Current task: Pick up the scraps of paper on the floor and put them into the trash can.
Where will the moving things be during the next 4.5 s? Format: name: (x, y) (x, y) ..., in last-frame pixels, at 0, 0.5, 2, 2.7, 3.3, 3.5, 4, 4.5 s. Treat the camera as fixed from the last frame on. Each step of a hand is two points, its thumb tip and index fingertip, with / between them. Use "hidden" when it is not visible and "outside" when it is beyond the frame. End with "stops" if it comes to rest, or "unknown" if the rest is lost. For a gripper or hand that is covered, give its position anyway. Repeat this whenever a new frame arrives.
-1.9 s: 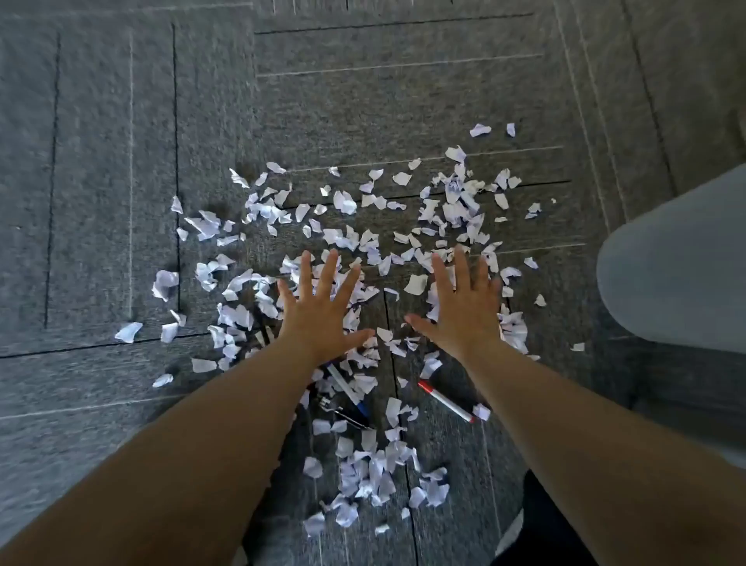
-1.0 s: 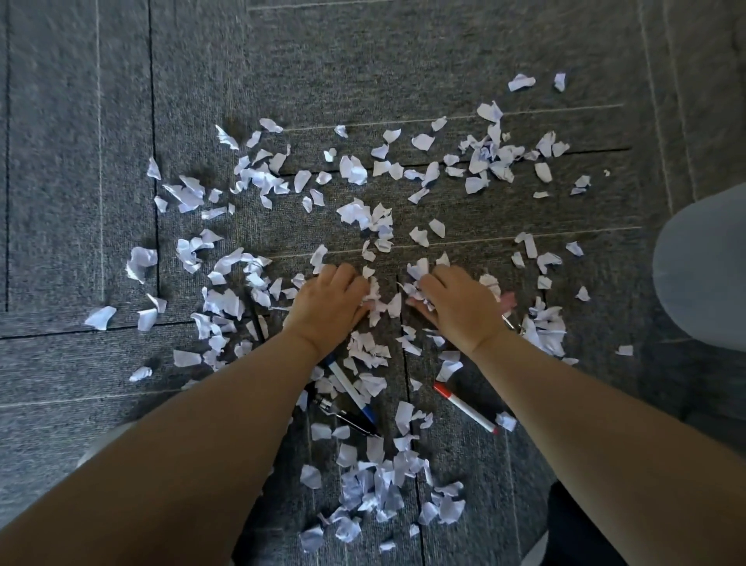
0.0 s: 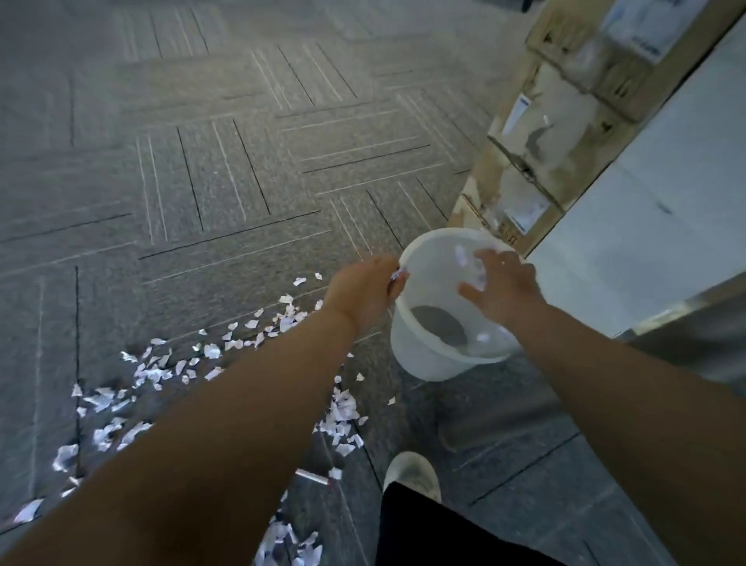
handful of paper scraps: (396, 274) (468, 317) hidden hidden hidden hidden hidden hidden
white paper scrap: hidden (449, 395) hidden hidden (437, 295) hidden hidden hidden
left hand: (404, 265)/(389, 279) (473, 308)/(468, 266) (388, 401)/(387, 364) (353, 432)/(350, 395) (354, 393)/(352, 354) (360, 386)/(356, 343) (271, 445)/(261, 401) (267, 462)/(246, 415)
right hand: (459, 275)/(475, 254) (508, 277)/(516, 251) (428, 422)/(422, 396) (425, 420)/(419, 395) (427, 320)/(433, 294) (430, 350)/(434, 318) (333, 430)/(349, 387) (307, 448)/(329, 399)

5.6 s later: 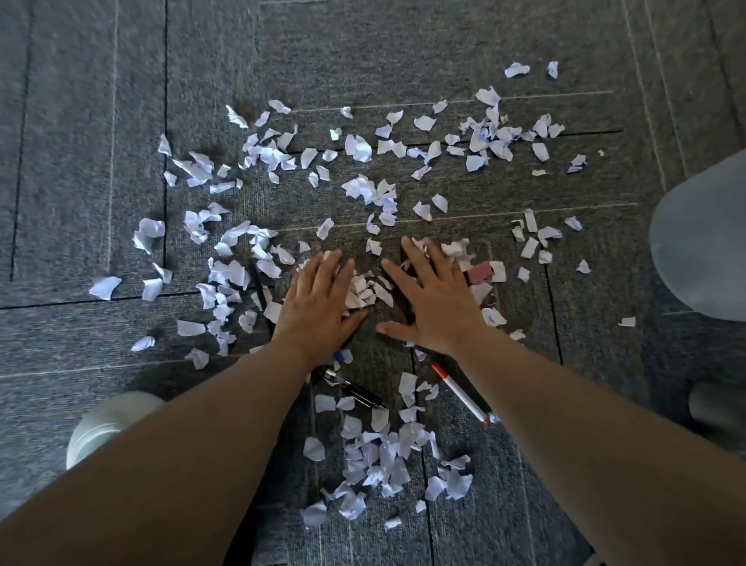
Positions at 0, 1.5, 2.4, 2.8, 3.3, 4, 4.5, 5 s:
handful of paper scraps: hidden hidden hidden hidden (376, 186) (374, 226) (379, 256) (627, 294)
handful of paper scraps: (490, 134) (490, 134) (490, 134) (490, 134) (490, 134) (420, 215) (449, 245) outside
right hand: (377, 321)/(386, 253) outside outside (576, 250)/(595, 197) (491, 167)/(550, 114) (404, 241)/(414, 215) (459, 264)/(453, 244) outside

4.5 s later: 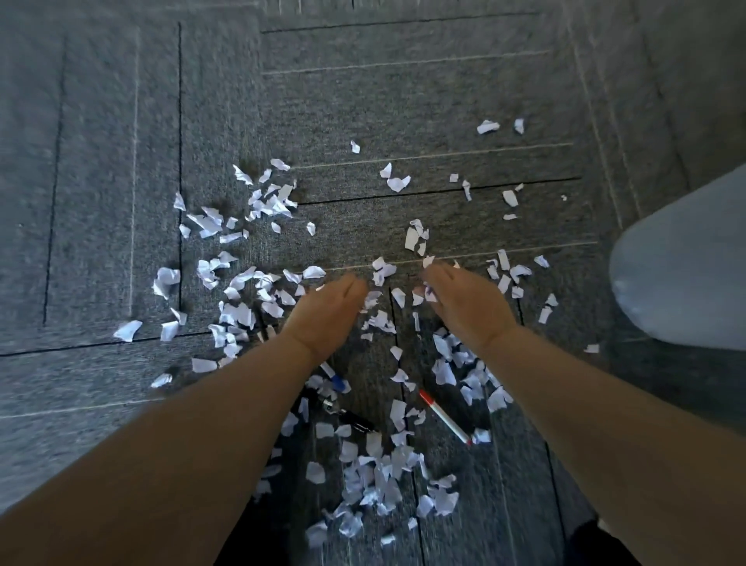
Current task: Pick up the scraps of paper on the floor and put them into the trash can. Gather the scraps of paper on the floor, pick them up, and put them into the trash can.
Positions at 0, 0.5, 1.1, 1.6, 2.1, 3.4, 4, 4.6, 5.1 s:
translucent white trash can: (688, 268) (688, 268) (688, 268) (688, 268) (688, 268) outside outside outside outside
handful of paper scraps: (368, 299) (506, 372) outside outside hidden hidden hidden hidden hidden
handful of paper scraps: (428, 289) outside outside outside hidden hidden hidden hidden hidden
left hand: (340, 311)/(353, 298) (506, 399)/(468, 350) outside outside outside outside/(709, 69) outside outside outside
right hand: (438, 304)/(432, 288) (707, 410)/(705, 346) outside outside outside outside outside outside outside

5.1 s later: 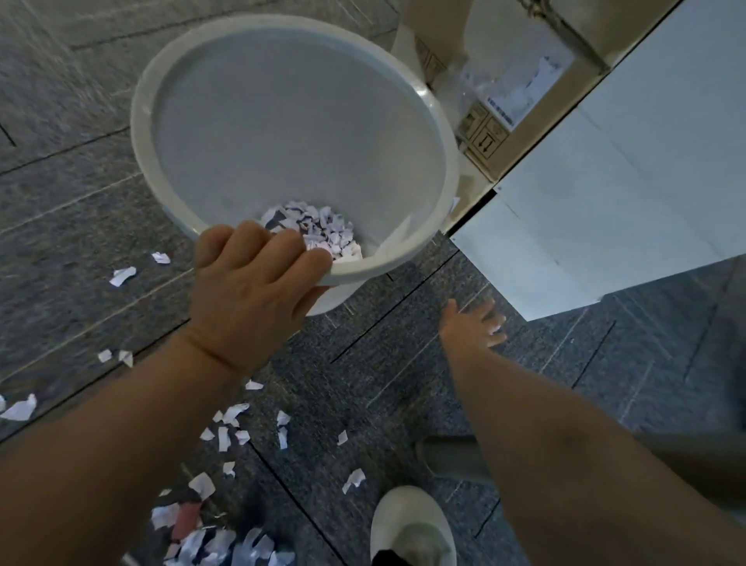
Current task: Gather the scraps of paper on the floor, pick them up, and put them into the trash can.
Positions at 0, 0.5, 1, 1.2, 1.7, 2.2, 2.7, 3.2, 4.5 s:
translucent white trash can: (297, 161) (295, 157) (302, 156) (305, 163) (340, 175) stops
white paper scrap: (497, 328) (497, 328) (480, 307) (486, 273) (305, 228) hidden hidden hidden hidden
left hand: (334, 252)/(307, 254) (328, 249)/(303, 250) (333, 254)/(303, 253) (326, 257)/(305, 255) (159, 462)/(158, 364) outside outside outside outside
right hand: (453, 302)/(494, 303) (454, 314)/(492, 323) (438, 310)/(474, 305) (443, 277)/(483, 269) (295, 246)/(324, 169) outside/(194, 533) outside outside outside

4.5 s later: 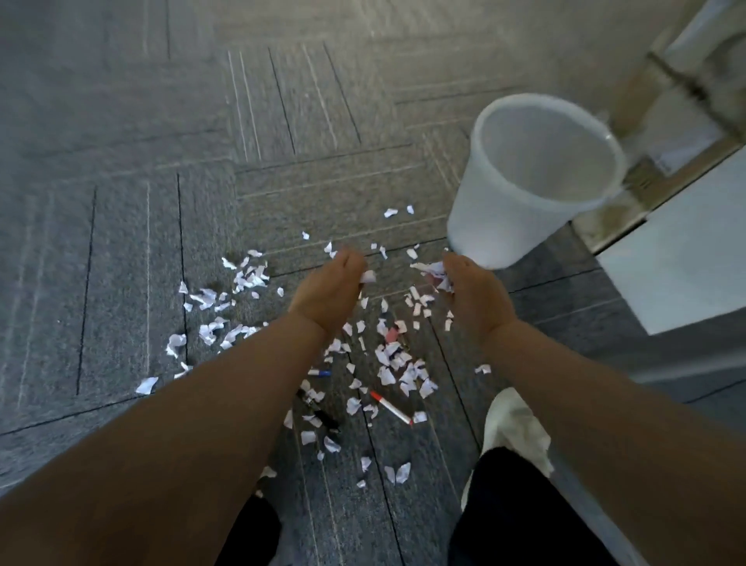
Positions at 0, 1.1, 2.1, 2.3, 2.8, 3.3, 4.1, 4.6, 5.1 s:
handful of paper scraps: hidden hidden (398, 357) (398, 357) (368, 330) (350, 316) (321, 335) (351, 319) (532, 143)
left hand: (371, 273)/(356, 270) (484, 173)/(485, 145) (353, 388)/(349, 350) (351, 375)/(347, 340) (345, 328)/(333, 290) (317, 313)/(314, 291) (285, 342)/(279, 332) (298, 291)/(290, 305) (462, 133)/(445, 140)
right hand: (440, 287)/(443, 276) (527, 153)/(535, 139) (405, 385)/(426, 354) (387, 387)/(400, 356) (351, 326)/(373, 292) (336, 320)/(337, 288) (306, 332)/(310, 314) (339, 300)/(352, 305) (509, 113)/(520, 131)

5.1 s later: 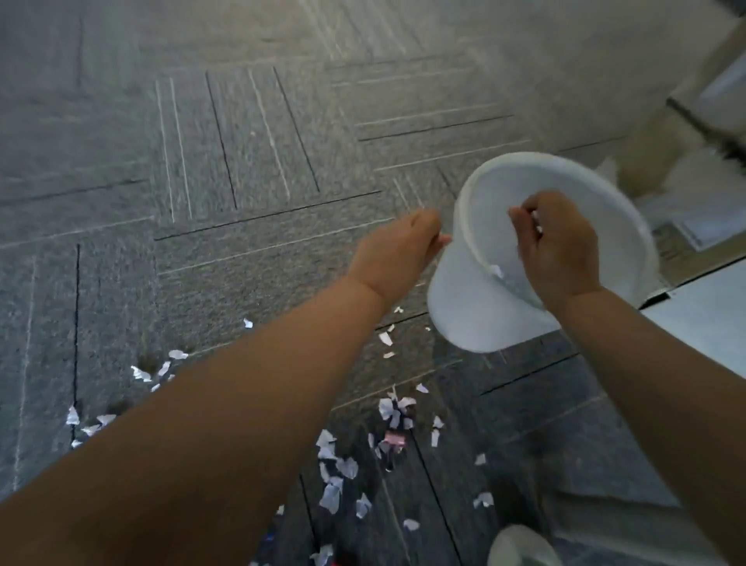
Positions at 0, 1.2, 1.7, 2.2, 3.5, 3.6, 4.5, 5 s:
left hand: (444, 230)/(421, 235) (392, 412)/(395, 370) (372, 480)/(383, 449) (297, 477)/(294, 456) (302, 492)/(287, 443) (308, 473)/(293, 427) (301, 417)/(277, 347) (282, 434)/(271, 347)
right hand: (511, 203)/(524, 221) (478, 416)/(494, 389) (440, 469)/(442, 450) (393, 517)/(418, 471) (409, 419)/(441, 391) (391, 419)/(417, 384) (370, 366)/(368, 336) (364, 335)/(374, 305)

